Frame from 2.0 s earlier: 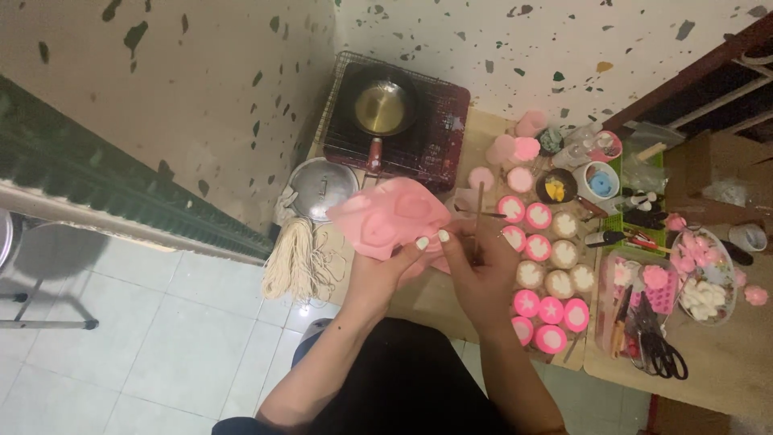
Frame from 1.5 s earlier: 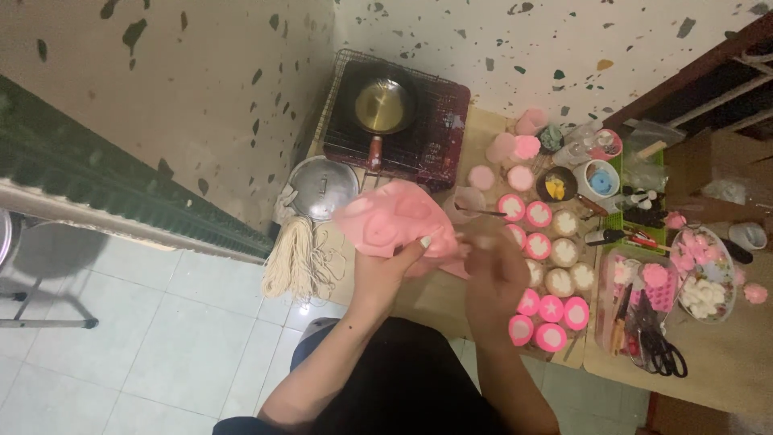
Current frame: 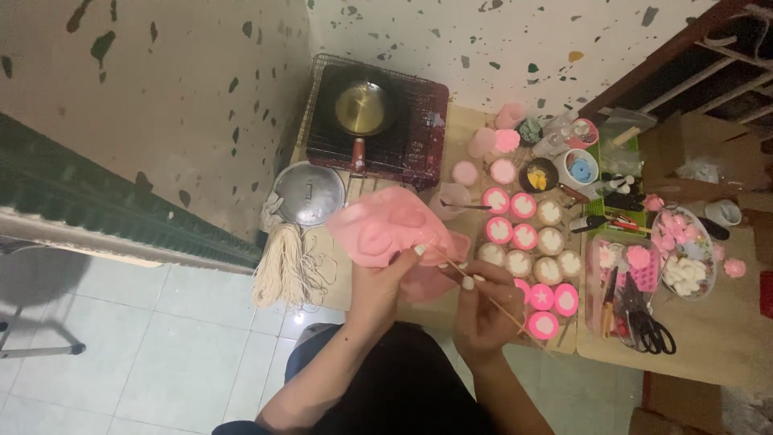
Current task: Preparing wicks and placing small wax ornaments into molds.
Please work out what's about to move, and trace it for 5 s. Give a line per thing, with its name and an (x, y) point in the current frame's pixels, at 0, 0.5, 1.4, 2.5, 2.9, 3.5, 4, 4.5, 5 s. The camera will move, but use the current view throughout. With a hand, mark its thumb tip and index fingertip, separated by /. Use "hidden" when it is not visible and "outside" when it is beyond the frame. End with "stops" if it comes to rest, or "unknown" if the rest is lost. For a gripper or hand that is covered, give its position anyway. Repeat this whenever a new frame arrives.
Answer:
pink silicone heart mold: (396, 236) (395, 235) (414, 227) (410, 225) (411, 226) (393, 220) (343, 212) (322, 228) (373, 216)
thin wooden skewer: (498, 304) (494, 311) (550, 301) (516, 304) (496, 252) (443, 211) hidden hidden hidden
left hand: (417, 252)/(406, 224) (421, 246)/(413, 231) (445, 258)/(434, 227) (439, 243)/(425, 215) (434, 238)/(420, 209) (425, 233)/(416, 210) (358, 223)/(349, 204) (316, 248)/(311, 225) (371, 240)/(372, 226)
right hand: (469, 281)/(479, 276) (459, 277)/(469, 276) (509, 271)/(520, 270) (474, 265)/(482, 268) (493, 250)/(484, 233) (439, 228)/(444, 219) (414, 240)/(419, 242) (355, 267)/(358, 262) (456, 251)/(456, 239)

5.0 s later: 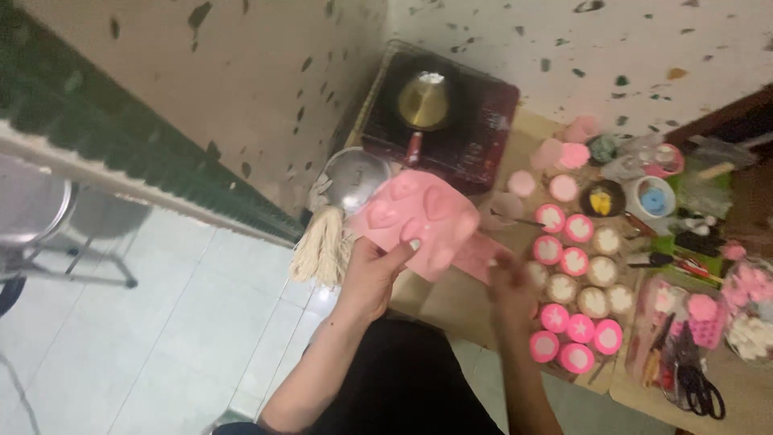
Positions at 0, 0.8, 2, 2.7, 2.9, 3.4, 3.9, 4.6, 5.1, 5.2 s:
pink silicone heart mold: (417, 221) (483, 237) (485, 230) (505, 252) (504, 260) (504, 258) (497, 259) stops
thin wooden skewer: hidden (556, 258) (492, 229) (571, 359) (568, 358) (561, 361) (543, 360) (526, 361) (537, 376) (534, 375)
left hand: (411, 246)/(414, 230) (465, 247)/(480, 238) (479, 256)/(483, 247) (480, 258)/(484, 245) (482, 257)/(488, 245) (482, 256)/(487, 236) (474, 250)/(480, 235) (477, 259)/(482, 247) stops
right hand: (494, 268)/(496, 256) (529, 262)/(528, 256) (492, 260)/(527, 252) (527, 301)/(539, 304) (526, 307)/(543, 314) (521, 307)/(536, 312) (511, 298)/(520, 303) (499, 302)/(500, 301) (504, 308)/(513, 314) (502, 308)/(511, 314)

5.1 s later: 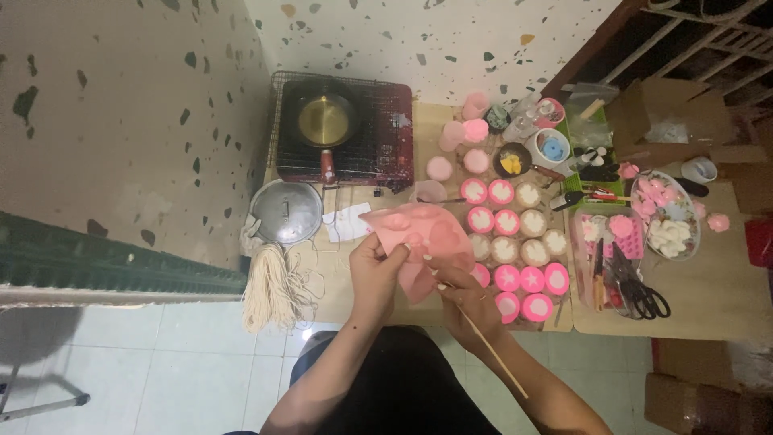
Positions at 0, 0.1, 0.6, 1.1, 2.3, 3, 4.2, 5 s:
pink silicone heart mold: (420, 242) (421, 244) (422, 244) (424, 242) (373, 252) (497, 225) (522, 206) (529, 217)
thin wooden skewer: (481, 336) (479, 335) (477, 326) (516, 300) (387, 254) (523, 196) (562, 211) (604, 185)
left hand: (406, 248)/(405, 234) (405, 247)/(404, 233) (410, 248)/(410, 232) (406, 239)/(393, 255) (377, 264)/(380, 282) (495, 233)/(484, 257) (521, 216)/(505, 237) (509, 211)/(495, 234)
right hand: (438, 285)/(444, 287) (436, 285)/(442, 288) (439, 281)/(444, 282) (460, 270)/(465, 269) (387, 265)/(385, 255) (522, 231)/(521, 226) (536, 218)/(534, 209) (568, 209)/(561, 203)

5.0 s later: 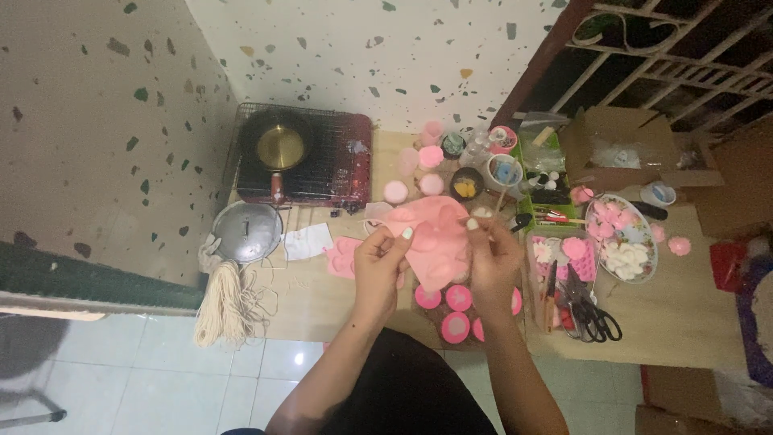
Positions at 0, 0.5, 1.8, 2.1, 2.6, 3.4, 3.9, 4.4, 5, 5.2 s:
pink silicone heart mold: (429, 239) (411, 250) (210, 267) (221, 261) (208, 266) (279, 240) (327, 228) (311, 222) (317, 234) (322, 236)
thin wooden skewer: (499, 208) (466, 204) hidden hidden hidden (345, 233) (416, 223) (383, 241) (390, 225) (388, 228)
left hand: (407, 233)/(395, 255) (361, 246)/(392, 224) (228, 271)/(217, 255) (244, 268)/(239, 262) (233, 268)/(219, 253) (314, 250)/(305, 237) (317, 247)/(323, 218) (324, 245)/(325, 229) (328, 252)/(324, 230) (331, 256)/(337, 242)
right hand: (468, 231)/(462, 226) (438, 231)/(439, 225) (308, 288)/(306, 279) (305, 279)/(305, 269) (336, 295)/(334, 292) (326, 253)/(347, 234) (363, 241)/(391, 216) (350, 261)/(374, 240) (358, 241)/(379, 228) (354, 242)/(385, 231)

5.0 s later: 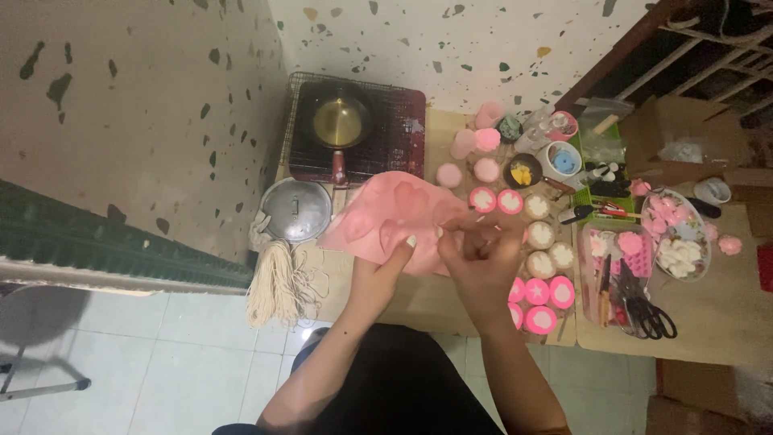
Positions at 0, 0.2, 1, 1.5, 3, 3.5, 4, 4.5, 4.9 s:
pink silicone heart mold: (396, 224) (396, 225) (319, 238) (412, 301) (418, 290) stops
left hand: (408, 243)/(402, 219) (406, 247)/(409, 232) (340, 249)/(332, 235) (430, 339)/(426, 334) (382, 293)/(374, 288) (372, 282)/(384, 280) (337, 334)/(339, 328) (300, 368)/(304, 374) (301, 362)/(314, 372)
right hand: (443, 234)/(473, 224) (440, 235)/(478, 226) (373, 274)/(373, 277) (448, 309)/(445, 306) (467, 309)/(473, 298) (420, 285)/(425, 274) (433, 297)/(436, 279) (427, 301)/(429, 284) (432, 300)/(445, 295)

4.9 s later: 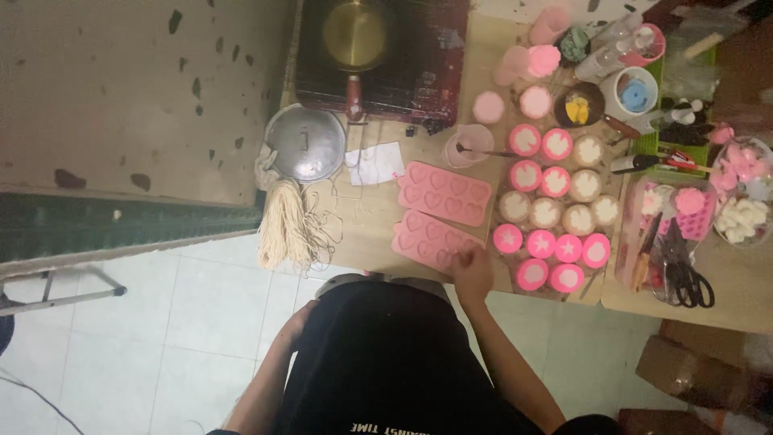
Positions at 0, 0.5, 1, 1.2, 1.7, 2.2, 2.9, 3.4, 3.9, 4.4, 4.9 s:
thin wooden skewer: hidden hidden hidden hidden (493, 265) (505, 276) (611, 297) (603, 292) (594, 287) (585, 282) (585, 282)
small black-handled scissors: (675, 271) (675, 271) (675, 271) (675, 271) (675, 271) (675, 271) (675, 271) (668, 282) (658, 275) (495, 258) (352, 241)
strand of cream wick string: hidden hidden (318, 229) (318, 229) (323, 229) (318, 219) (318, 219) (299, 218) (285, 222) (296, 214) (311, 219)
left hand: (315, 300)/(328, 309) (311, 282)/(305, 282) (317, 258)/(306, 253) (320, 236)/(307, 222) (319, 234)/(318, 229) (321, 231)/(317, 216) (311, 216)/(309, 215) (290, 222)/(286, 210) (271, 223)/(263, 217) (295, 215)/(282, 206) (308, 225)/(306, 212)
right hand: (454, 253)/(468, 248) (462, 256)/(483, 248) (454, 254)/(457, 252) (467, 261)/(472, 258) (486, 275)/(489, 275) (498, 285)/(500, 285) (593, 311)/(597, 313) (683, 301)/(691, 294) (661, 272)/(675, 286) (489, 273)/(486, 249) (348, 249)/(355, 242)

